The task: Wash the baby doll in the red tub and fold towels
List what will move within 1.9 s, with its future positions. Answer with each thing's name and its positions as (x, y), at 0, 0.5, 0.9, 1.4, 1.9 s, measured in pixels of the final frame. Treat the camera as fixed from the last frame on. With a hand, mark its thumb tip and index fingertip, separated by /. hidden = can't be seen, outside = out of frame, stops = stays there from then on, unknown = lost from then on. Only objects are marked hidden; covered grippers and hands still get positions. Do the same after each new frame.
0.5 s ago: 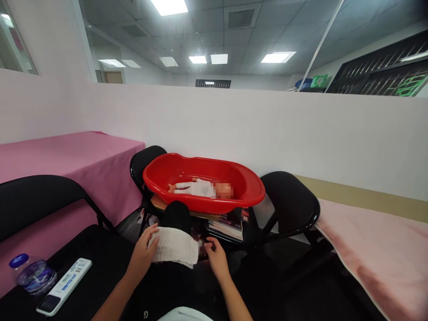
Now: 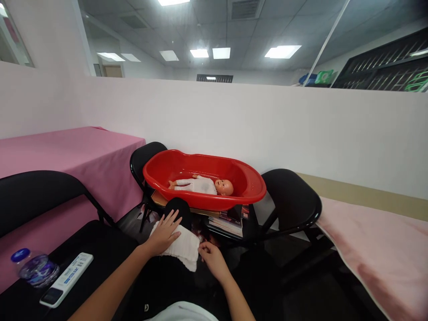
left hand: (179, 233)/(182, 219) (178, 240)/(184, 226) (181, 265)/(188, 243) (173, 259)/(186, 251) (173, 258)/(177, 257)

